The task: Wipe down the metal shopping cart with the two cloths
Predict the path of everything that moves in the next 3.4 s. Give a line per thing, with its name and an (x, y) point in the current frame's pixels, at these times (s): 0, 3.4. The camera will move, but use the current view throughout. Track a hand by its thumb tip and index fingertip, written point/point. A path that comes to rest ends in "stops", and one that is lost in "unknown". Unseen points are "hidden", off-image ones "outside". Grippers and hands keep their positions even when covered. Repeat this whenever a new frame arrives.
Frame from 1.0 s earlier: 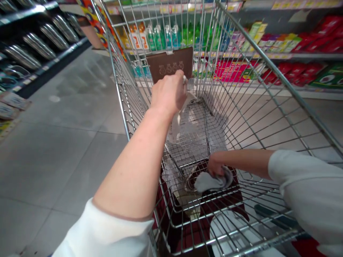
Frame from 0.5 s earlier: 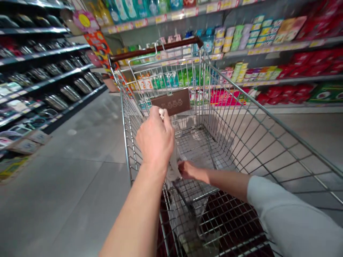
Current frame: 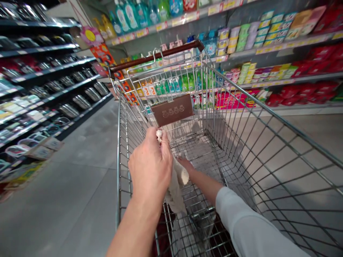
left hand: (165, 134)/(164, 139) (180, 142)/(178, 137)
right hand: (178, 164)/(178, 159) (251, 231)/(240, 226)

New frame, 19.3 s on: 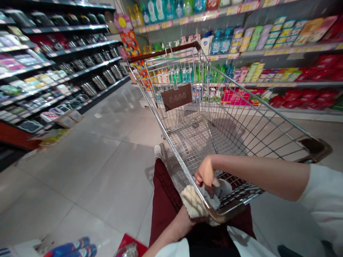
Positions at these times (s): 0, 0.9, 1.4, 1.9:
cream cloth: (193, 202) (182, 177) (164, 154) (168, 158)
left hand: (208, 216)/(204, 196) (186, 174)/(187, 173) (174, 158)/(174, 151) (174, 157)/(172, 151)

